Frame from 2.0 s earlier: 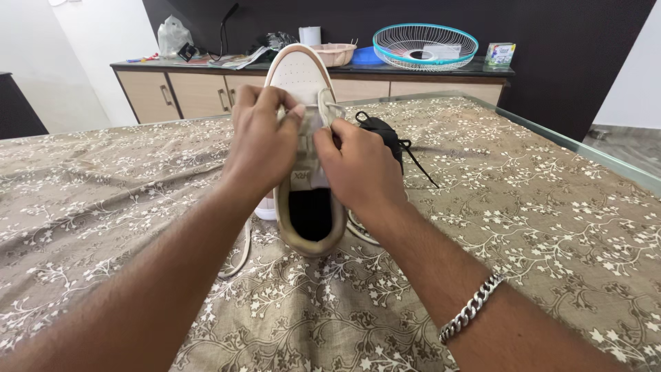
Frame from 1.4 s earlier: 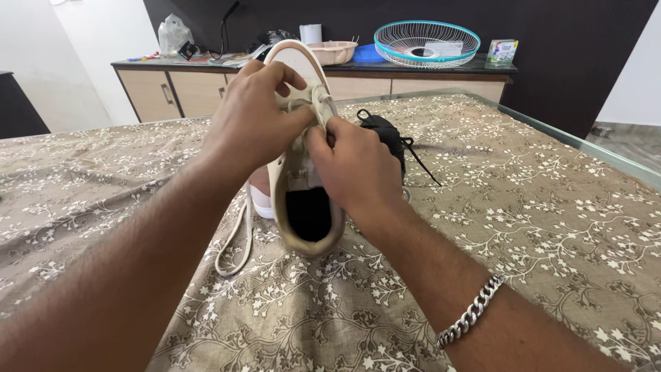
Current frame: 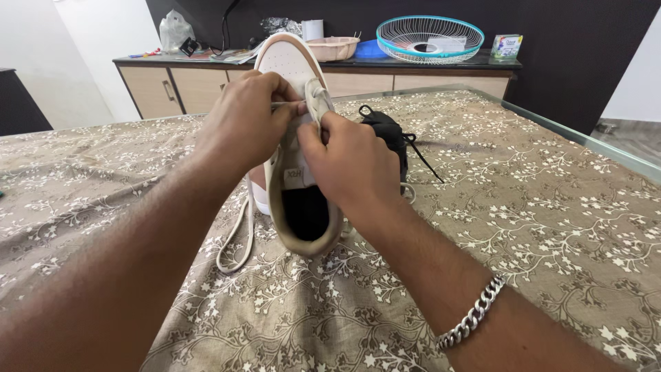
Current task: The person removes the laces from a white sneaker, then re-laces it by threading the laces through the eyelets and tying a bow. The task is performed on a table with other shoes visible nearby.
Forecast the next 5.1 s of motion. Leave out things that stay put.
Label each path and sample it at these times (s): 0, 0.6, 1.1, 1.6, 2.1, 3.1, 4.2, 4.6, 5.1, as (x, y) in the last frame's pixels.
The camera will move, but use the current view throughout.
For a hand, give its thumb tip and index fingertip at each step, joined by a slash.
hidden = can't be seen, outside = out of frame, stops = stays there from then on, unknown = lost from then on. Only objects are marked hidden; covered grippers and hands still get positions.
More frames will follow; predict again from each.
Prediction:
white shoelace: (291, 103) (289, 113) (304, 104) (280, 103) (304, 100) (309, 99) (302, 102) (297, 96) (291, 100)
left hand: (299, 106)/(287, 105) (287, 104)/(263, 93) (312, 111)/(297, 102) (251, 106)/(250, 111) (316, 105)/(302, 91) (303, 104)/(285, 83) (306, 113)/(289, 92) (284, 94)/(274, 92) (293, 105)/(276, 93)
right hand: (304, 127)/(320, 144) (320, 124)/(333, 143) (321, 121)/(332, 140) (325, 125)/(337, 141) (321, 124)/(332, 142) (316, 124)/(326, 142) (315, 122)/(327, 140) (315, 123)/(328, 142) (313, 124)/(325, 145)

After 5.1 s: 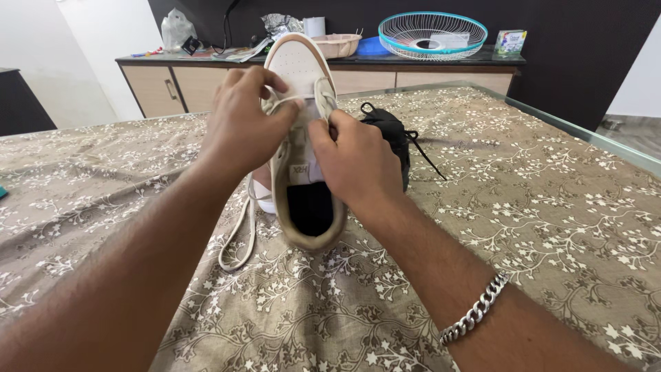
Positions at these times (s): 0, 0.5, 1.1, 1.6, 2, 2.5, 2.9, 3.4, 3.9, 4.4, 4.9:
white sneaker: (305, 145) (308, 145) (306, 145) (303, 146) (303, 144) (306, 145) (308, 144) (310, 145) (316, 146) (314, 154) (302, 136)
white shoelace: (292, 98) (297, 96) (295, 97) (283, 98) (287, 97) (278, 95) (290, 98) (296, 92) (267, 110) (279, 118) (279, 118)
left hand: (294, 103)/(277, 91) (285, 93)/(273, 93) (304, 108)/(291, 92) (264, 86)/(261, 91) (292, 104)/(273, 92) (242, 85)/(246, 91) (272, 87)/(257, 79) (275, 89)/(272, 88) (217, 107)/(227, 111) (293, 166)/(265, 175) (283, 181)/(276, 181)
right hand: (314, 122)/(326, 144) (317, 121)/(329, 140) (312, 120)/(323, 139) (312, 121)/(325, 141) (308, 122)/(320, 138) (314, 121)/(326, 136) (317, 122)/(329, 139) (318, 121)/(332, 139) (329, 124)/(339, 141) (334, 125)/(342, 138) (326, 112)/(333, 118)

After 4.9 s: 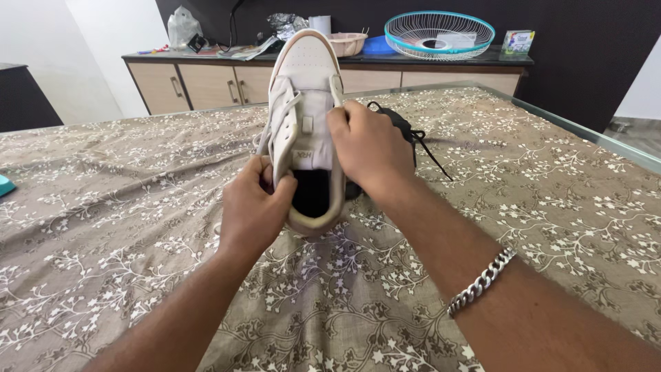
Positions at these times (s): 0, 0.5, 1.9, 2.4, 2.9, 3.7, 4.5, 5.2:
white sneaker: (309, 134) (312, 136) (313, 139) (313, 139) (315, 139) (311, 137) (310, 136) (311, 149)
white shoelace: (284, 112) (284, 112) (375, 124) (332, 79) (341, 111) (304, 96) (304, 97) (308, 105)
left hand: (290, 179)/(283, 179) (293, 174)/(281, 179) (305, 235)/(337, 224) (310, 54)/(313, 45) (318, 158)/(276, 154) (298, 191)/(289, 189) (296, 196)/(286, 194) (288, 199)/(284, 182)
right hand: (334, 111)/(341, 116) (323, 123)/(353, 118) outside (327, 89)/(312, 108) (396, 135)/(434, 151) (308, 109)/(310, 84) (314, 100)/(325, 97) (312, 117)/(319, 95)

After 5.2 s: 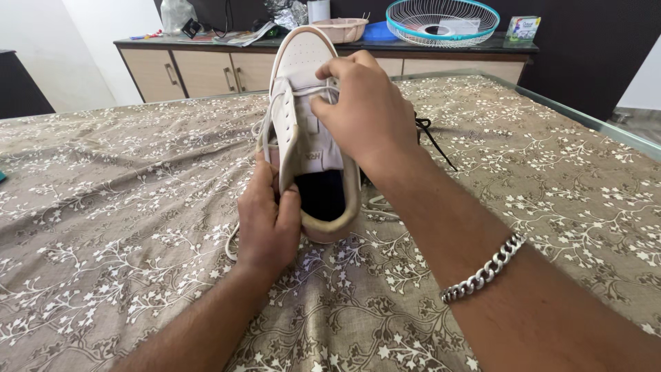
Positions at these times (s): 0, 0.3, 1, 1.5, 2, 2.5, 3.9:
white sneaker: (314, 137) (314, 143) (312, 145) (315, 167) (314, 170) (315, 172) (306, 146)
white shoelace: (311, 91) (305, 94) (311, 100) (306, 113) (313, 117) (325, 112) (307, 95)
left hand: (289, 190)/(285, 173) (287, 193)/(281, 171) (297, 186)/(297, 177) (278, 196)/(275, 207) (280, 198)/(271, 215) (293, 198)/(283, 169) (270, 162)/(265, 161)
right hand: (315, 103)/(322, 80) (318, 91)/(329, 88) (321, 106)/(327, 95) (311, 110)/(322, 91) (315, 129)/(323, 109) (347, 97)/(338, 104) (314, 104)/(324, 95)

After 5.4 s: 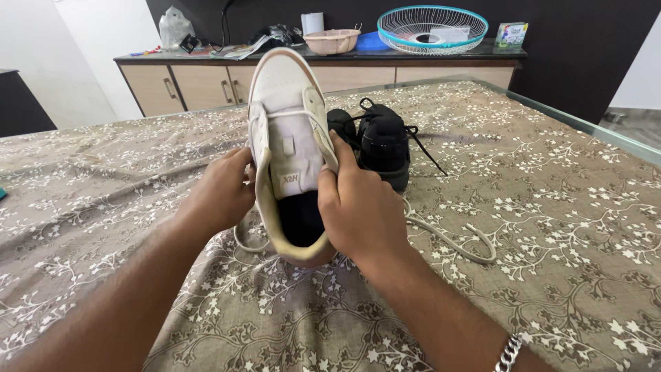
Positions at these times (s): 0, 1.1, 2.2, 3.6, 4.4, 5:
white sneaker: (292, 158) (302, 171) (322, 178) (319, 170) (316, 161) (305, 157)
white sneaker with tan heel: (251, 170) (256, 187) (263, 165) (263, 165) (267, 159) (253, 155)
left hand: (258, 184)/(260, 163) (251, 165)/(251, 158) (298, 200)/(278, 153) (267, 179)/(265, 151) (274, 184)/(263, 148) (293, 177)/(262, 163)
right hand: (328, 172)/(338, 134) (343, 181)/(347, 145) (337, 135)/(345, 113) (316, 129)/(329, 101) (349, 127)/(338, 100) (315, 119)/(321, 105)

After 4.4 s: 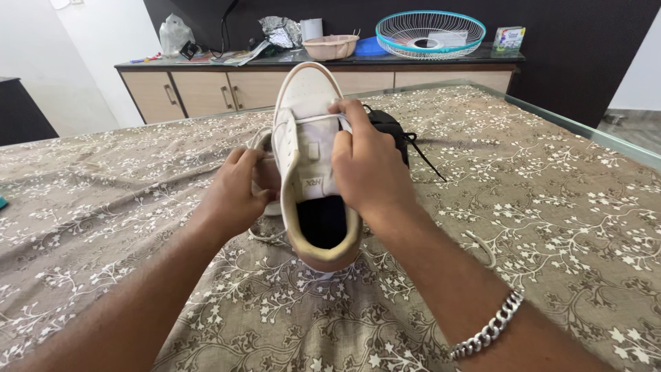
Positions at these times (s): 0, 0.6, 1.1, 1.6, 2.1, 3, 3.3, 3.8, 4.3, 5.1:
white sneaker: (315, 170) (303, 167) (300, 175) stops
white shoelace: (317, 119) (296, 119) (287, 127) (301, 125) (287, 130) (292, 126) (287, 129) stops
white sneaker with tan heel: (266, 168) (252, 166) stops
left hand: (273, 192)/(262, 157) (292, 187)/(262, 173) (271, 197)/(270, 195) (281, 206)/(275, 204) (271, 204)/(273, 213) (256, 183)/(273, 188) (281, 145)/(267, 158) (282, 143)/(267, 159) (280, 139)/(261, 139) (277, 136)/(258, 143)
right hand: (347, 137)/(336, 110) (313, 129)/(319, 114) (296, 133)/(303, 119) (311, 119)/(324, 119) (297, 131)/(306, 128) (295, 138)/(308, 126) (300, 131)/(310, 125) (298, 117)/(319, 104) (300, 128)/(313, 120) (299, 132)/(306, 128)

